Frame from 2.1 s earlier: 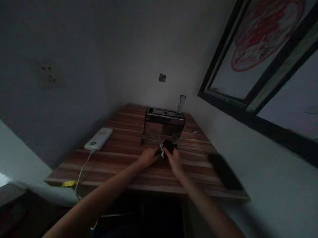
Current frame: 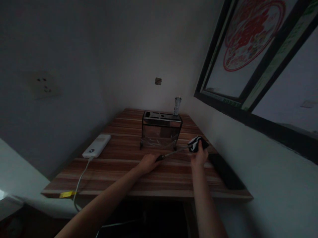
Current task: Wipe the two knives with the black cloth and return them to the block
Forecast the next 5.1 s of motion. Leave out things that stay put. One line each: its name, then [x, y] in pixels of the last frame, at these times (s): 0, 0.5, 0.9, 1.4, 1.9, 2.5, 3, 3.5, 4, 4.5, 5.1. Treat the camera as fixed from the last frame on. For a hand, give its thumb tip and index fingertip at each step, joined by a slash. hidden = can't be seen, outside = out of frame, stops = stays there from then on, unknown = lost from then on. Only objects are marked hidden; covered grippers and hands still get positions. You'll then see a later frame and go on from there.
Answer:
black cloth with white trim: [197, 143] [181, 145] [167, 150] [167, 150] [168, 149] [188, 144] [198, 144] [192, 144] [168, 150] stops
thin rod-like knife with black handle: [175, 151] [172, 148] [173, 144] [174, 144] [176, 143] [174, 149] [175, 152] [174, 151] [175, 145] stops
right hand: [200, 141]/[200, 140] [181, 143]/[179, 141] [164, 151]/[164, 147] [164, 151]/[165, 148] [166, 149]/[167, 147] [188, 141]/[189, 140] [201, 141]/[201, 141] [194, 141]/[193, 140] [165, 150]/[166, 148] stops

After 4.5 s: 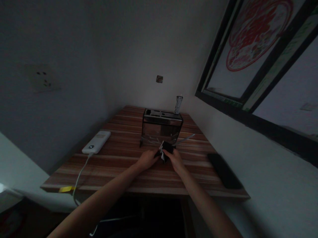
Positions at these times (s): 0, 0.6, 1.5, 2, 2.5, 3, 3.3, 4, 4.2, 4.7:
black cloth with white trim: [166, 149] [167, 149] [191, 143] [193, 143] [170, 148] [167, 149] [167, 149] [182, 144] [190, 144] [198, 144]
thin rod-like knife with black handle: [173, 144] [173, 144] [175, 149] [174, 149] [175, 143] [173, 144] [174, 144] [172, 147] [174, 149] [175, 150]
right hand: [164, 150]/[163, 148] [165, 149]/[164, 146] [193, 140]/[193, 138] [195, 140]/[195, 138] [167, 147]/[167, 144] [163, 150]/[164, 145] [164, 149]/[164, 145] [181, 141]/[180, 140] [191, 140]/[191, 139] [201, 141]/[201, 140]

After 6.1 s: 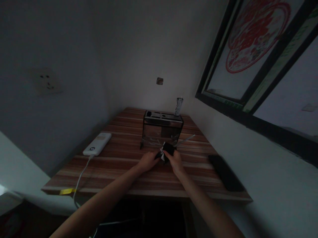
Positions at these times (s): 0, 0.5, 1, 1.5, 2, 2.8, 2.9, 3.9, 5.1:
black cloth with white trim: [167, 151] [175, 148] [193, 145] [196, 145] [168, 151] [168, 150] [168, 150] [194, 144] [194, 144]
right hand: [164, 151]/[165, 148] [173, 146]/[172, 145] [196, 143]/[195, 140] [199, 143]/[200, 140] [166, 150]/[165, 147] [165, 151]/[165, 147] [166, 150]/[165, 147] [196, 141]/[196, 140] [196, 142]/[197, 140]

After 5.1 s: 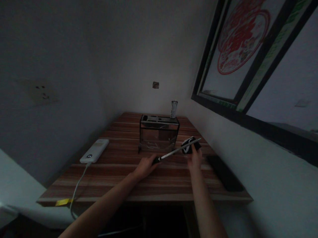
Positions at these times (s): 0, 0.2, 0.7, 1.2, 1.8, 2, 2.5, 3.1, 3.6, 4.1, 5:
black cloth with white trim: [191, 145] [184, 147] [159, 159] [162, 161] stops
thin rod-like knife with black handle: [174, 151] [173, 150] [160, 141] [135, 113] [144, 88] [144, 86] [157, 90] [158, 95] [158, 95] [161, 100] [160, 124]
left hand: [160, 163]/[159, 160] [159, 163]/[158, 158] [150, 162]/[150, 157] [130, 134]/[130, 133] [126, 80]/[120, 77] [130, 55]/[126, 61] [149, 70]/[152, 67] [151, 72]/[156, 73] [151, 73]/[156, 73] [156, 80]/[160, 81] [163, 109]/[164, 112]
right hand: [193, 144]/[194, 142] [186, 145]/[191, 139] [163, 160]/[163, 156] [180, 152]/[176, 146] [177, 139]/[179, 137] stops

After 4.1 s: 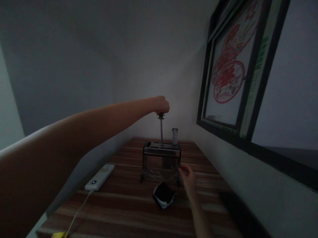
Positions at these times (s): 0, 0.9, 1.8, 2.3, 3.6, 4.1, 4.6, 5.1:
thin rod-like knife with black handle: [161, 129] [163, 151] stops
left hand: [157, 113]/[160, 114] [165, 136]/[165, 138] [168, 140]/[166, 142] [168, 141]/[167, 143] [166, 181]/[168, 181] [161, 194]/[166, 186] [161, 199]/[164, 188] [160, 200]/[163, 190]
right hand: [180, 168]/[181, 167] [180, 168]/[181, 168] [180, 169]/[181, 168] [180, 169]/[181, 168] [180, 167]/[183, 166] [190, 159]/[188, 158] [172, 139]/[168, 141] [173, 143]/[174, 145]

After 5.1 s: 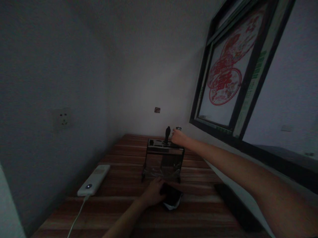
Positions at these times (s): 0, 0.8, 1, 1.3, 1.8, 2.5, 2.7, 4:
black cloth with white trim: [171, 196] [171, 196] [171, 196] [170, 196] [171, 197] [171, 199] [171, 198] [146, 181]
steel cleaver with silver handle: [176, 142] [176, 142] [177, 139] [177, 134] [183, 121] [208, 123] [202, 149] [165, 164]
left hand: [165, 197]/[166, 187] [165, 196]/[166, 187] [165, 196]/[166, 187] [165, 196]/[167, 187] [165, 197]/[167, 188] [166, 197]/[168, 187] [166, 194]/[167, 186] [145, 178]/[143, 172]
right hand: [175, 141]/[177, 143] [172, 141]/[176, 144] [176, 137]/[178, 139] [178, 128]/[180, 130] [191, 111]/[192, 114] [201, 144]/[204, 151] [193, 167]/[195, 173] [158, 183]/[162, 188]

